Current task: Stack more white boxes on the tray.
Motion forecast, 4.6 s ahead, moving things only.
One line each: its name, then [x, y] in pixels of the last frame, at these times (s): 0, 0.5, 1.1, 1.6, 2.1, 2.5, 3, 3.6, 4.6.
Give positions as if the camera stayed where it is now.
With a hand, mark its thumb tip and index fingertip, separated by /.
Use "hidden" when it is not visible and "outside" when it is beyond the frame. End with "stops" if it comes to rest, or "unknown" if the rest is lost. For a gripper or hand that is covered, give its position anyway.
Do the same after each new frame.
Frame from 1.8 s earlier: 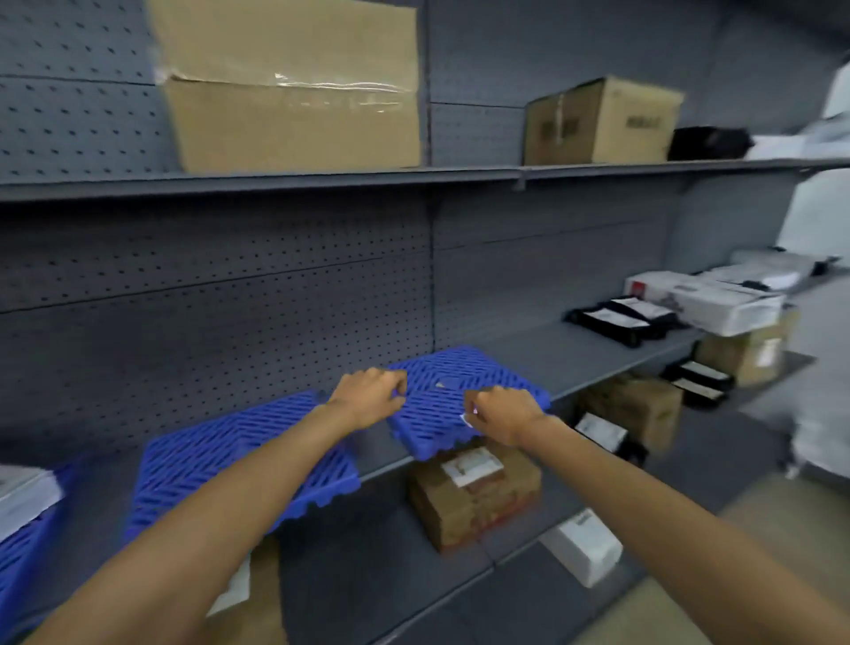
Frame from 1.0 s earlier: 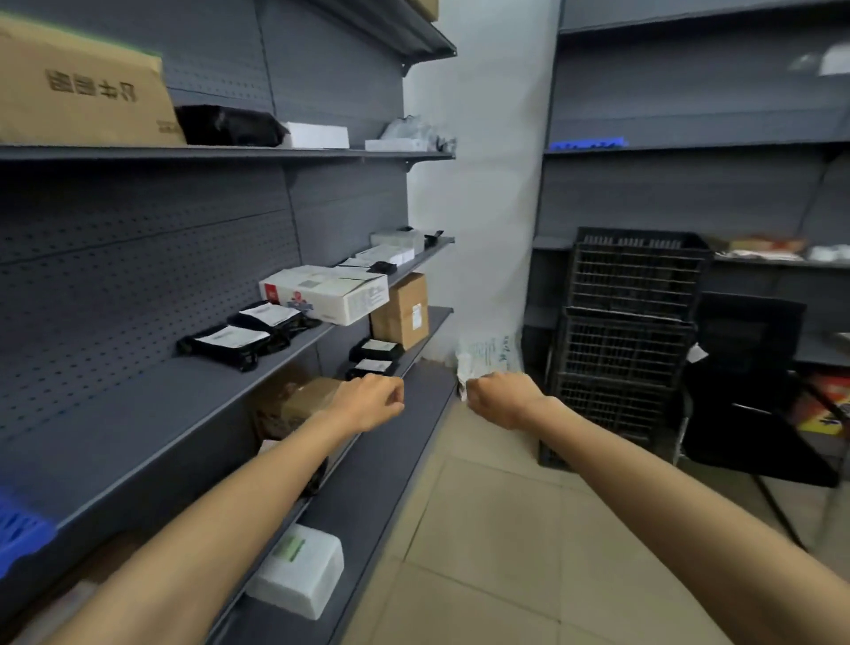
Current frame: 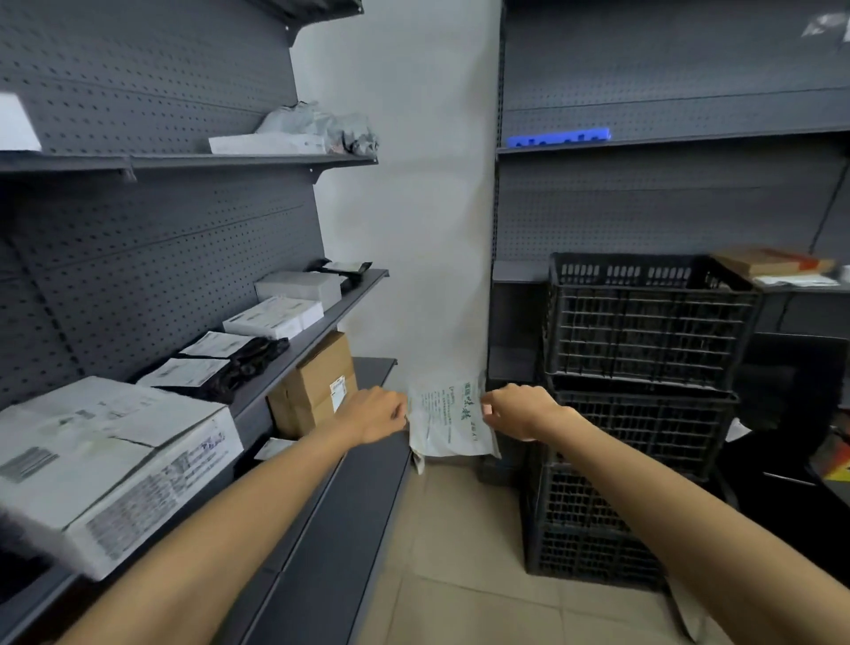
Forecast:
white box with red-striped label: [263, 321] [263, 321] [263, 321] [266, 323] [265, 318] [223, 306] [81, 488] hidden hidden
white box with barcode label: [292, 311] [292, 311] [292, 311] [290, 311] [286, 301] [263, 284] [140, 382] hidden hidden
left hand: [401, 415]/[398, 420] [363, 327]/[360, 332] [278, 304]/[262, 308] [274, 308]/[269, 332] [274, 306]/[252, 304] [233, 299]/[211, 296] [106, 479]/[25, 502] unknown
right hand: [487, 410]/[488, 409] [431, 324]/[428, 326] [334, 290]/[333, 293] [294, 306]/[299, 308] [286, 295]/[280, 292] [267, 275]/[258, 270] [161, 353]/[129, 346] unknown

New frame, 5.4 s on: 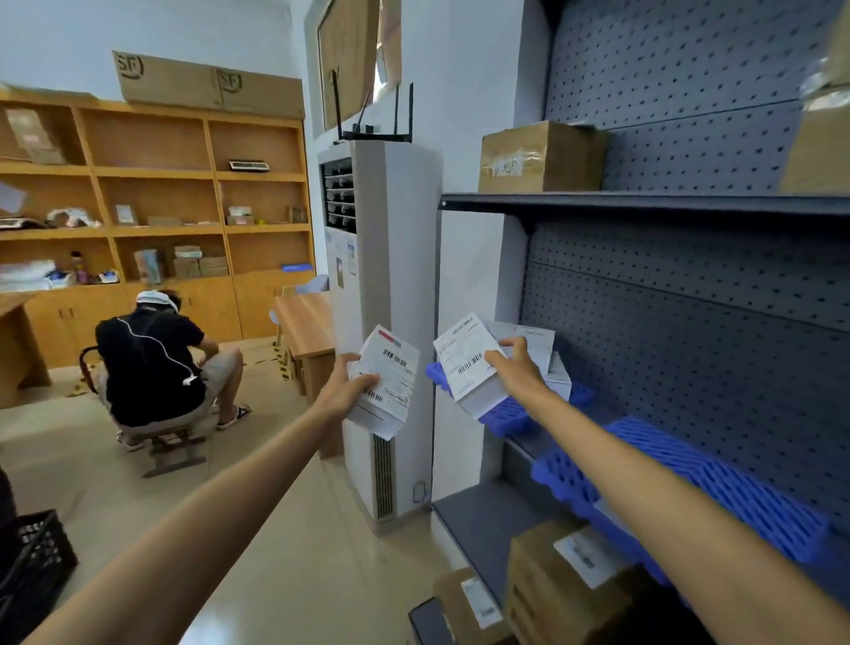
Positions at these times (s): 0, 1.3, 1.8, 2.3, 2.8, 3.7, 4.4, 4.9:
white box with red-striped label: [382, 380] [498, 317] stops
white box with barcode label: [471, 363] [538, 332] stops
left hand: [376, 379]/[363, 366] [488, 304]/[491, 306] [510, 311]/[515, 313] [588, 389]/[591, 389] outside unknown
right hand: [489, 355]/[499, 347] [534, 320]/[553, 333] [539, 344]/[541, 350] [636, 450]/[649, 470] unknown

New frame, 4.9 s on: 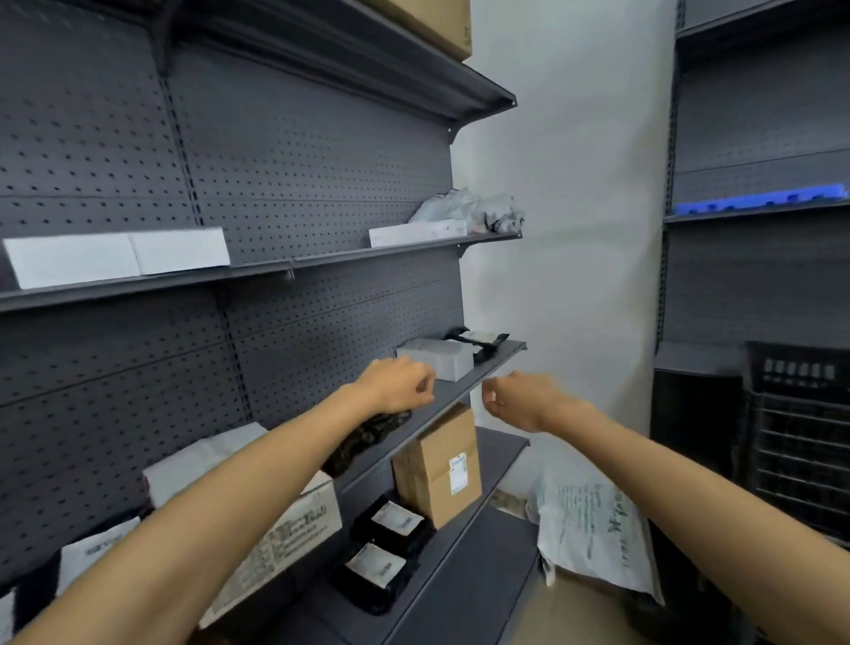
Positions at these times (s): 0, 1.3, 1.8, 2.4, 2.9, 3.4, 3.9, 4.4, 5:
white box with red-topped label: [73, 259] [73, 259] [125, 251] [146, 373] outside hidden hidden hidden hidden
white box with red-cornered label: [181, 249] [181, 249] [186, 247] [252, 341] [223, 533] hidden hidden hidden hidden
left hand: [434, 394]/[426, 394] [105, 229]/[77, 234] [128, 210]/[99, 240] [171, 357]/[69, 356] outside unknown
right hand: [492, 396]/[492, 400] [162, 230]/[163, 222] [190, 216]/[186, 235] [263, 328]/[266, 322] [233, 497]/[240, 487] unknown

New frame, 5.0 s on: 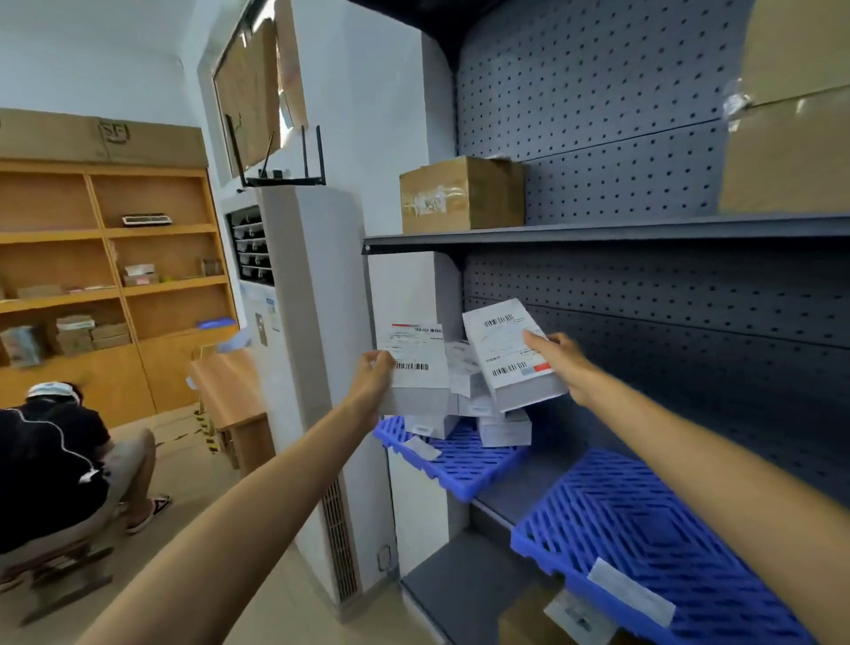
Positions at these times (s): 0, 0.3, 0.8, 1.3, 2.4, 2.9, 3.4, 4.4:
white box with red-topped label: [416, 367] [426, 339] [438, 338] [428, 337] hidden hidden hidden hidden
white box with red-cornered label: [511, 354] [496, 339] [490, 343] stops
left hand: [394, 356]/[390, 360] [408, 338]/[405, 339] [427, 329]/[420, 336] [430, 348]/[436, 340] unknown
right hand: [523, 332]/[535, 343] [502, 321]/[516, 329] [493, 330]/[496, 338] [506, 357]/[515, 357] unknown

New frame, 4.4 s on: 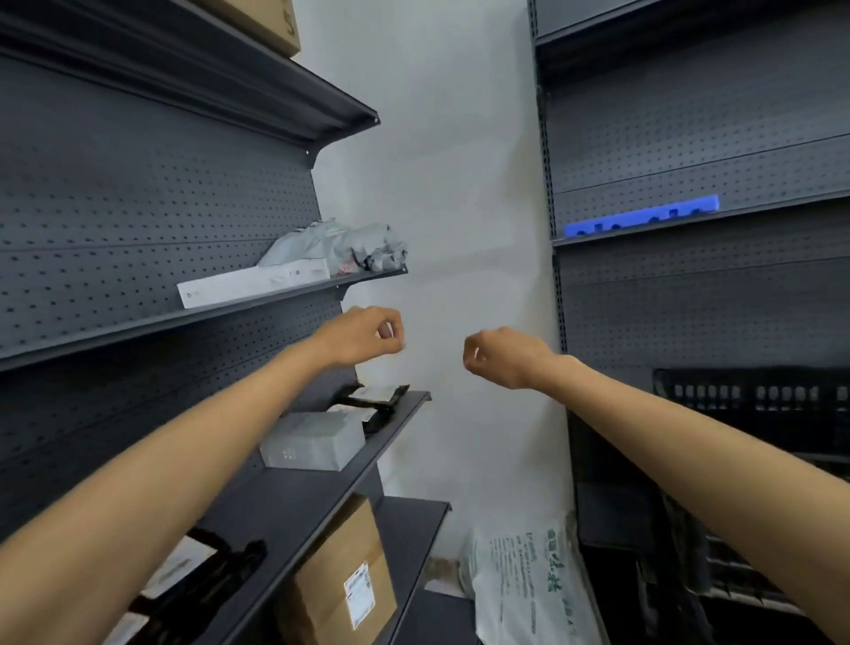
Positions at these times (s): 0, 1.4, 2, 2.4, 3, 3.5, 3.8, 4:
white box with hang tab: [226, 287] [260, 284] [294, 322] [246, 458] outside hidden hidden hidden
white box with hang tab: [299, 274] [317, 269] [350, 311] [323, 409] [57, 616] hidden hidden hidden
left hand: [404, 346]/[401, 347] [305, 246]/[286, 266] [332, 302]/[274, 295] [285, 412]/[223, 434] outside unknown
right hand: [470, 356]/[467, 361] [318, 244]/[324, 262] [360, 309]/[351, 318] [332, 395]/[330, 405] [80, 582]/[88, 582] unknown

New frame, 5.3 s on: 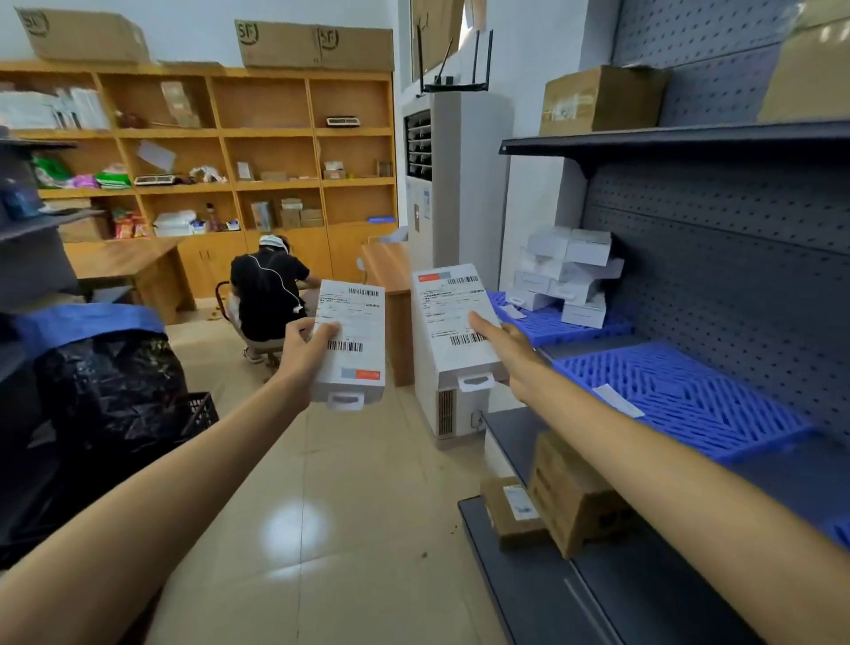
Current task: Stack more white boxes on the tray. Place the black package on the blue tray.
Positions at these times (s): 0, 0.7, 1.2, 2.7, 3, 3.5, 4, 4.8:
white box with hang tab: [349, 340] [469, 223] [523, 201] [501, 208] [501, 208] hidden hidden hidden
white box with hang tab: [458, 324] [529, 215] [563, 217] [523, 211] hidden hidden hidden hidden
left hand: [336, 325]/[323, 324] [467, 217]/[473, 223] [533, 200]/[537, 203] [550, 249]/[559, 252] [542, 355]/[555, 357] outside unknown
right hand: [470, 319]/[472, 328] [551, 214]/[548, 223] [595, 222]/[586, 220] [539, 308]/[549, 318] [492, 447]/[514, 479] outside unknown

